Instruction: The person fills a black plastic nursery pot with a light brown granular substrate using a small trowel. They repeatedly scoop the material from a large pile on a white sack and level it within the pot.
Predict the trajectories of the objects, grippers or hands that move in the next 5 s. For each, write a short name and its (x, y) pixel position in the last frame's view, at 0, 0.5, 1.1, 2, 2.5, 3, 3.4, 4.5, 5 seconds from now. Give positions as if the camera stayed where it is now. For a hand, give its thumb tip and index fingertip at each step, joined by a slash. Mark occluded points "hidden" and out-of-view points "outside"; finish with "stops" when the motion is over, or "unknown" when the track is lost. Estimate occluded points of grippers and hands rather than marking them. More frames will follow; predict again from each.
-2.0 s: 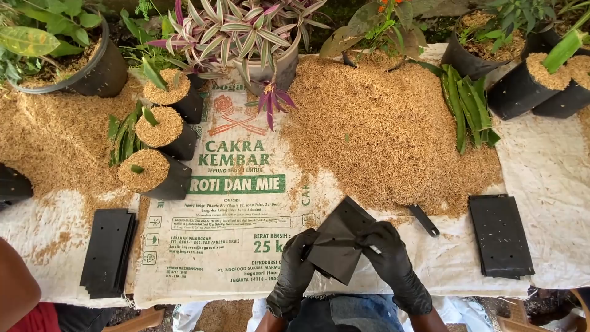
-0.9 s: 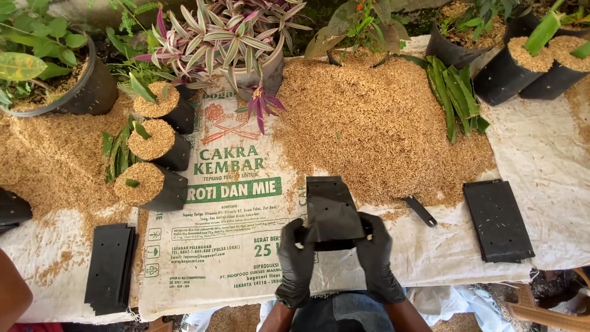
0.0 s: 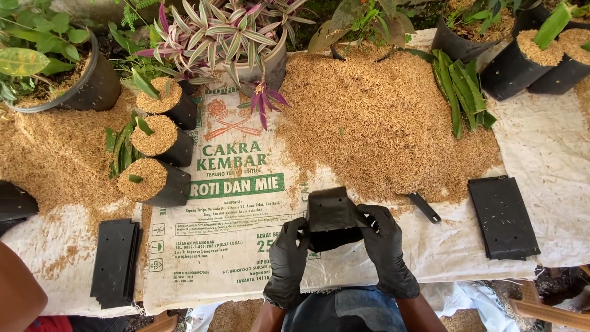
black plastic nursery pot: (333, 219) (341, 216) (341, 211) (348, 205) (346, 205) (345, 207) (347, 209) (351, 210) (349, 204)
small black trowel: (419, 202) (419, 202) (419, 202) (414, 200) (411, 200) (422, 199) (417, 200) (386, 211) (437, 220)
left hand: (305, 235)/(303, 221) (346, 266)/(344, 240) (328, 228)/(317, 211) (320, 224)/(331, 219) (334, 217)/(322, 192) (337, 216)/(322, 188) (336, 215)/(325, 187) (335, 223)/(322, 214) (333, 217)/(324, 196)
right hand: (359, 218)/(360, 209) (368, 207)/(364, 195) (353, 221)/(347, 212) (406, 203)/(424, 210) (412, 200)/(423, 203) (426, 207)/(437, 199) (445, 220)/(443, 207) (395, 226)/(404, 225) (455, 237)/(459, 242)

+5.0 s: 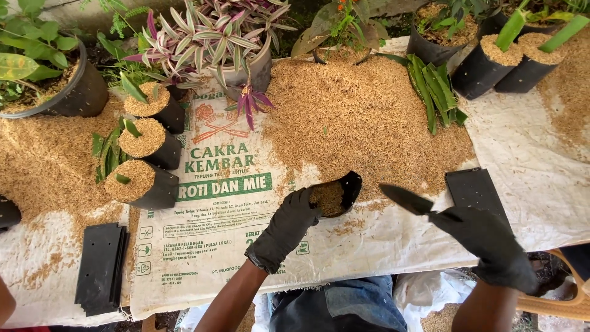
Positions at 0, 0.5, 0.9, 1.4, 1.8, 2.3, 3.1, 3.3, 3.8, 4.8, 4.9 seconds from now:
small black trowel: (415, 204) (374, 187) (382, 184) (392, 182) (357, 193) (389, 181) (366, 177) (351, 186) (346, 191) (347, 197) (345, 196)
left hand: (320, 210)/(310, 189) (336, 215)/(321, 181) (333, 212)/(316, 177) (308, 212)/(316, 215) (308, 212)/(316, 211) (323, 213)/(322, 189) (330, 223)/(314, 204) (330, 222)/(313, 205) (332, 219)/(313, 205) (316, 221)/(318, 218) (315, 219)/(319, 216)
right hand: (432, 218)/(436, 224) (374, 192)/(382, 190) (379, 188)/(390, 181) (415, 199)/(402, 184) (368, 205)/(370, 190) (417, 202)/(415, 176) (345, 189)/(351, 175) (333, 187)/(337, 174) (337, 200)/(338, 196) (336, 212)/(344, 215) (334, 211)/(339, 213)

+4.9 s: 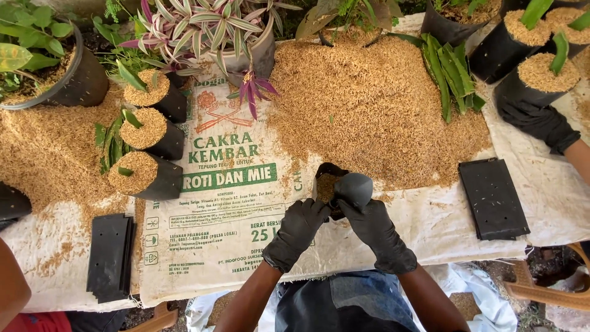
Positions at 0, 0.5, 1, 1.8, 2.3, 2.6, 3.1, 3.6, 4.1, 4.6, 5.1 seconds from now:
small black trowel: (351, 191) (364, 196) (357, 199) (361, 199) (352, 198) (348, 204) (350, 188) (357, 182) (374, 181) (356, 186) (368, 186)
left hand: (321, 213)/(325, 211) (321, 211)/(321, 214) (329, 219)/(324, 210) (312, 196)/(306, 194) (314, 195)/(309, 194) (318, 196)/(310, 194) (316, 193)/(310, 193) (314, 185)/(308, 180) (356, 222)/(337, 201) (329, 207)/(318, 217) (354, 232)/(343, 201)
right hand: (340, 206)/(345, 207) (343, 208)/(350, 207) (341, 210)/(345, 209) (342, 205)/(349, 196) (338, 211)/(343, 204) (343, 218)/(343, 213) (338, 198)/(344, 193) (343, 189)/(348, 185) (360, 188)/(364, 183) (351, 197)/(354, 195) (357, 193)/(360, 191)

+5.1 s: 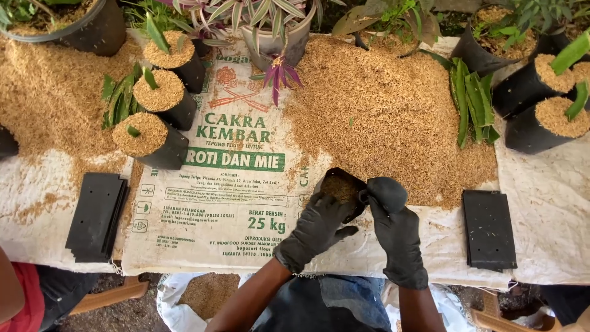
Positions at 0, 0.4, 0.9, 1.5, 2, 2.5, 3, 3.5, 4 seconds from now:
small black trowel: (383, 194) (377, 200) (370, 196) (376, 198) (368, 201) stops
left hand: (358, 237)/(352, 204) (329, 231)/(327, 213) (331, 212)/(328, 211) (320, 214)/(316, 206) (325, 207)/(317, 197) (332, 205)/(318, 187) (332, 208)/(320, 187) (331, 207)/(319, 188) (330, 210)/(322, 185)
right hand: (370, 199)/(374, 197) (365, 209)/(369, 210) (352, 203)/(356, 202) (367, 210)/(365, 207) (352, 208)/(357, 205) stops

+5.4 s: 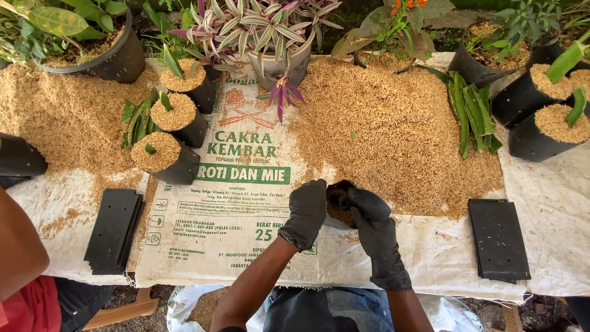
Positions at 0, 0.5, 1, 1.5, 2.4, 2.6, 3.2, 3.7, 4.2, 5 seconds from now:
small black trowel: (365, 203) (382, 202) (381, 210) (370, 209) (409, 204) (415, 211) (436, 236) (436, 213) (427, 208) (414, 206)
left hand: (320, 196)/(320, 193) (340, 224)/(346, 202) (338, 230)/(340, 223) (334, 208)/(327, 211) (328, 213)/(327, 209) (338, 234)/(339, 219) (354, 227)/(360, 218) (359, 230)/(351, 217) (338, 229)/(326, 215) (339, 210)/(325, 192)
right hand: (349, 205)/(355, 205) (369, 212)/(373, 214) (371, 222)/(370, 215) (359, 219)/(360, 210) (408, 208)/(411, 201) (420, 213)/(410, 202) (443, 261)/(443, 243) (439, 226)/(447, 223) (430, 209)/(444, 201) (428, 228)/(426, 205)

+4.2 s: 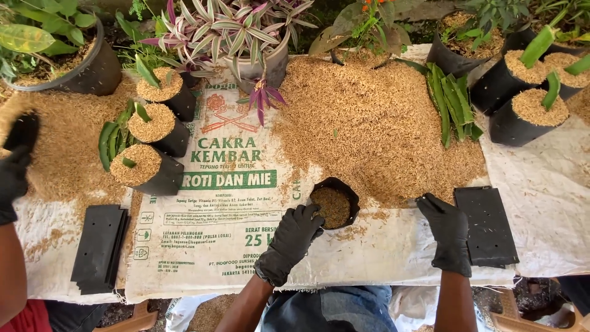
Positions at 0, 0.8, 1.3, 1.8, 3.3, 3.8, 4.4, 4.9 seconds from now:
small black trowel: (412, 201) (397, 202) (358, 204) (414, 218) (377, 204) (393, 175) (364, 202) (374, 198)
left hand: (326, 229)/(312, 216) (325, 210)/(309, 194) (317, 209)/(309, 199) (324, 218)/(314, 198) (317, 209)/(309, 198) (320, 220)/(314, 205) (315, 224)/(310, 222) (320, 227)/(314, 224)
right hand: (416, 202)/(428, 194) (412, 222)/(409, 199) (373, 219)/(371, 200) (428, 239)/(433, 223) (404, 229)/(402, 209) (376, 197)/(377, 185) (337, 207)/(347, 193) (355, 200)/(363, 189)

